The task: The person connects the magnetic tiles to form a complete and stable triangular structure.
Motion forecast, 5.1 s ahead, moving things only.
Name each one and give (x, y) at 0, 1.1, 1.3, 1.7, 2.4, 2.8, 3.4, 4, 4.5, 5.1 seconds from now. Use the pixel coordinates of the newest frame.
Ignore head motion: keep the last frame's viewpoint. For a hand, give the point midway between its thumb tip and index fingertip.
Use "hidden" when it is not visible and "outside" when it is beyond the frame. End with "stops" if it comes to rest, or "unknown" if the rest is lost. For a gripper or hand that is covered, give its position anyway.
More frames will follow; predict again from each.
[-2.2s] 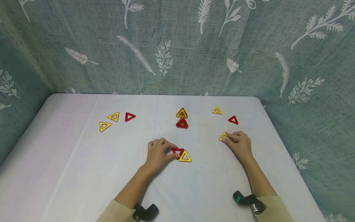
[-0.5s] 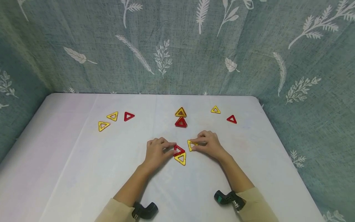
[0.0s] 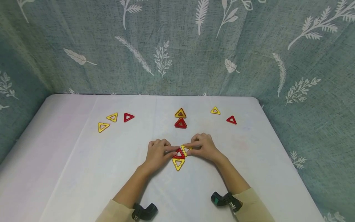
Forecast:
red triangular magnetic tile: (179, 154) (180, 150) (181, 149) (182, 149) stops
yellow triangular magnetic tile: (178, 163) (176, 157) (177, 154) stops
yellow triangular magnetic tile: (186, 150) (188, 150) (190, 149) (190, 150) (191, 151) (191, 151) (191, 152) stops
yellow triangular magnetic tile: (215, 111) (215, 111) (215, 111) (215, 111) (215, 111) (215, 111) (215, 111) (213, 111) (208, 115) (203, 123)
right hand: (181, 149) (184, 149) (185, 148) (186, 147) (196, 133) (201, 122) (207, 111) (207, 111) (202, 115) (197, 123)

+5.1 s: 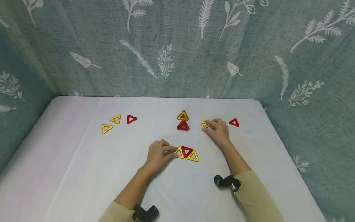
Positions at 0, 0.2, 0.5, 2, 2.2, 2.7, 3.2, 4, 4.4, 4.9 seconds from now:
yellow triangular magnetic tile: (194, 157) (194, 158) (194, 159) (193, 161) (192, 163) (191, 165) (187, 164) (184, 164) (183, 164) (187, 166)
yellow triangular magnetic tile: (205, 125) (204, 128) (202, 131) (191, 147) (191, 149) stops
right hand: (199, 125) (198, 128) (197, 131) (188, 146) (188, 148) (187, 150) (187, 151) (192, 153) (193, 154) (191, 152)

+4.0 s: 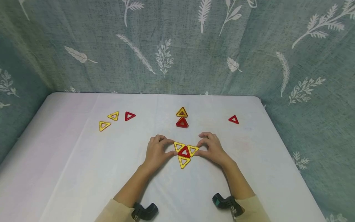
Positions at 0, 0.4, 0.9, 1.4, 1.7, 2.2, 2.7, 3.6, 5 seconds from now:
yellow triangular magnetic tile: (184, 162) (183, 162) (186, 163) (186, 163) (186, 163) (187, 162) (191, 158) (194, 153) (193, 154)
left hand: (171, 147) (171, 146) (172, 147) (176, 150) (178, 151) (177, 151) (179, 151) (176, 153) (175, 152)
right hand: (191, 151) (192, 152) (190, 150) (187, 152) (185, 153) (185, 151) (183, 156) (191, 153) (193, 154)

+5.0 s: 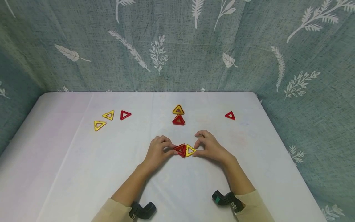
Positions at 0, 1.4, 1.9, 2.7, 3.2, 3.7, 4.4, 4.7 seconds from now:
red triangular magnetic tile: (181, 150) (181, 150) (180, 148) (178, 137) (178, 133) stops
left hand: (172, 151) (172, 151) (171, 150) (170, 141) (170, 135) (160, 132) (130, 124) (123, 118)
right hand: (189, 151) (180, 150) (179, 149) (178, 139) (178, 134) (184, 134) (213, 125) (223, 119)

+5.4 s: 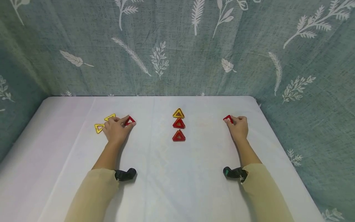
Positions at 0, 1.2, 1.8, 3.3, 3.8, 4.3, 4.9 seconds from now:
red triangular magnetic tile: (129, 121) (146, 143) (161, 151) (175, 160) stops
red triangular magnetic tile: (229, 119) (212, 136) (199, 147) (184, 159) stops
left hand: (126, 119) (143, 141) (159, 150) (174, 158) (173, 159) (160, 157) (138, 150)
right hand: (224, 118) (208, 135) (194, 146) (178, 159) stops

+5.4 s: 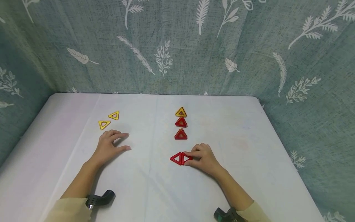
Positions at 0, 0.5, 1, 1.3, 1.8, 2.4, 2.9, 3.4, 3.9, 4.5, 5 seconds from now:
yellow triangular magnetic tile: (104, 125) (104, 125) (104, 125) (106, 129) (111, 134) (120, 135) (137, 141) (149, 146) (159, 148) (169, 150) (173, 152)
left hand: (124, 141) (98, 128) (98, 125) (100, 129) (104, 134) (114, 136) (130, 142) (143, 146) (152, 149) (163, 151) (166, 152)

